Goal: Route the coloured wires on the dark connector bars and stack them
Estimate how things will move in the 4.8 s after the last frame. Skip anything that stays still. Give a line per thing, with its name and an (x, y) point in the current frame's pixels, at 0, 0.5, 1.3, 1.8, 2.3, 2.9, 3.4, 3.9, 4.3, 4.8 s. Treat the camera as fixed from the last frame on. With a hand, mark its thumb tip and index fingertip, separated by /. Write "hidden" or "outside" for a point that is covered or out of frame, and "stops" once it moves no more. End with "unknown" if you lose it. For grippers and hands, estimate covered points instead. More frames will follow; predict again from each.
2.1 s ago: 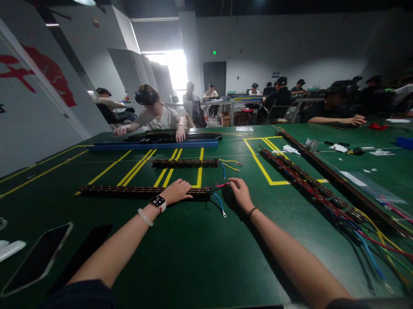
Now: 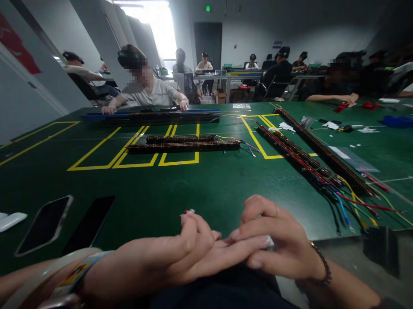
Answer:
dark connector bar with red, blue and green wires: (294, 158) (294, 158) (294, 158) (294, 158) (294, 158) (294, 158) (294, 158) (291, 153) (287, 151) (287, 150)
left hand: (191, 246)/(231, 243) (208, 273)/(256, 278) (215, 278)/(262, 280) (205, 275)/(242, 268) (207, 272)/(247, 267) (205, 269)/(251, 273) (214, 296)/(207, 295) (212, 273)/(218, 265) (214, 256)/(231, 265) (209, 264)/(220, 263)
right hand: (251, 270)/(231, 236) outside/(244, 288) outside (260, 282)/(238, 295) (259, 280)/(232, 294) (267, 275)/(236, 287) (285, 196)/(273, 187) (311, 175)/(316, 174) (305, 173)/(315, 170) (304, 171)/(314, 171)

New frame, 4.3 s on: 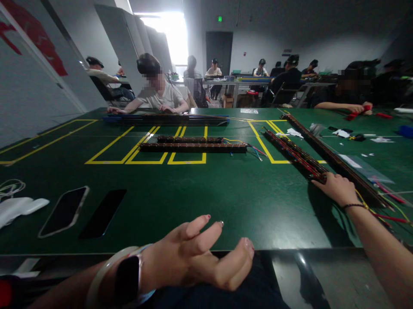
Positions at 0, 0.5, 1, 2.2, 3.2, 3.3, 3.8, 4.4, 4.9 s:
dark connector bar with red, blue and green wires: (295, 156) (295, 156) (295, 156) (295, 158) (284, 145) (272, 143) (190, 166) (160, 167) (165, 169)
left hand: (223, 249)/(239, 257) (216, 257)/(229, 256) (222, 254)/(233, 256) (198, 237)/(204, 254) (183, 231)/(188, 236) (184, 230)/(189, 234) (179, 225)/(187, 223) (196, 206)/(197, 200) (219, 184)/(224, 190)
right hand: (314, 179)/(324, 177) (312, 178)/(323, 178) (312, 178)/(324, 180) (307, 178)/(319, 178) (301, 170)/(309, 174) (292, 168)/(300, 170) (223, 178)/(226, 172) (188, 176)/(190, 169) (224, 170)/(220, 166)

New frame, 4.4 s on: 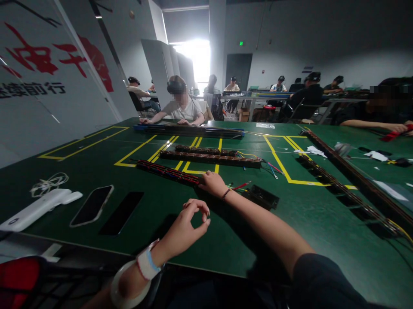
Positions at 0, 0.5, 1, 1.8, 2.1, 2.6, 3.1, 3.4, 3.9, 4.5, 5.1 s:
left hand: (206, 220)/(207, 214) (230, 199)/(235, 206) (235, 199)/(234, 201) (231, 201)/(233, 205) (231, 200)/(232, 204) (230, 198)/(229, 202) (230, 198)/(232, 203) (227, 201)/(229, 205) (230, 201)/(228, 203) (229, 201)/(231, 205) (234, 203)/(229, 209)
right hand: (200, 187)/(203, 179) (236, 185)/(232, 180) (238, 198)/(235, 187) (233, 196)/(236, 195) (235, 189)/(240, 190) (232, 184)/(236, 182) (231, 203)/(226, 197) (227, 183)/(227, 190) (214, 175)/(217, 177) (231, 193)/(230, 187) (233, 191)/(231, 188)

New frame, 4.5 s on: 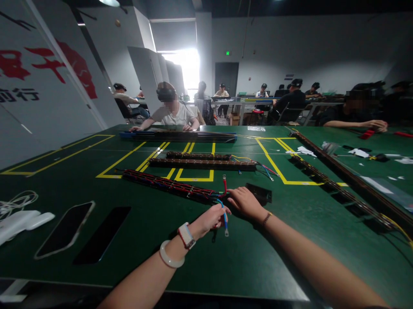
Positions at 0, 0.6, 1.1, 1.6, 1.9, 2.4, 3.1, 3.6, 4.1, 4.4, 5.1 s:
left hand: (227, 208)/(230, 213) (233, 211)/(227, 217) (223, 215)/(219, 220) (227, 211)/(220, 220) (227, 207)/(222, 216) (226, 209)/(230, 217) (229, 210)/(233, 212) (235, 213)/(233, 216) (231, 213)/(228, 226) (232, 215)/(224, 228) (231, 210)/(229, 224)
right hand: (229, 200)/(226, 193) (231, 197)/(228, 194) (231, 197)/(228, 194) (231, 195)/(228, 192) (227, 194)/(224, 181) (242, 194)/(238, 183) (243, 208)/(241, 199) (236, 223)/(240, 211) (238, 199)/(243, 200) (236, 191)/(240, 191) (234, 203)/(231, 200)

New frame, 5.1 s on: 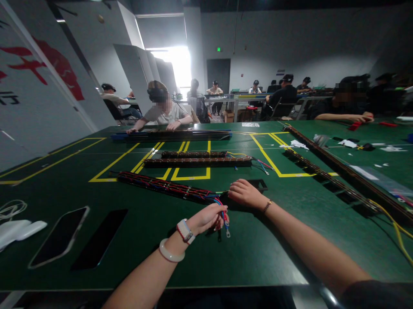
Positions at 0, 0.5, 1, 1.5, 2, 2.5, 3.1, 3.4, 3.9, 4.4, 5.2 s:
left hand: (229, 205)/(227, 219) (224, 204)/(228, 212) (228, 204)/(227, 211) (229, 204)/(227, 211) (227, 207)/(224, 212) (220, 208)/(216, 212) (224, 206)/(218, 211) (220, 209)/(219, 210) (224, 207)/(220, 210) (222, 211)/(220, 211) (222, 211)/(223, 210)
right hand: (231, 198)/(228, 196) (225, 202)/(224, 201) (208, 179)/(214, 183) (206, 186)/(209, 184) (231, 192)/(228, 190) (231, 191)/(228, 190) (228, 190)/(223, 183) (220, 202)/(217, 184) (235, 181)/(235, 174) (236, 187)/(238, 188) (235, 201)/(232, 190)

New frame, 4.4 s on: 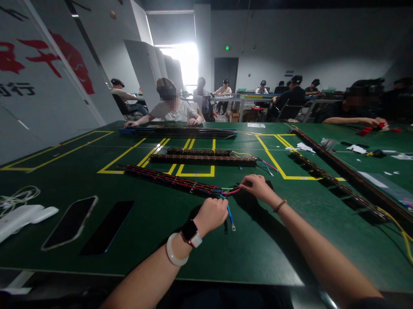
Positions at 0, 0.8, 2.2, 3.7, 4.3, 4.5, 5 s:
left hand: (226, 208)/(224, 208) (225, 208)/(226, 208) (236, 200)/(233, 207) (239, 207)/(238, 217) (236, 206)/(237, 211) stops
right hand: (240, 186)/(242, 187) (239, 200)/(236, 189) (235, 204)/(238, 199) (238, 188)/(235, 185) (239, 208)/(232, 203) (239, 204)/(234, 202) (236, 191)/(234, 194)

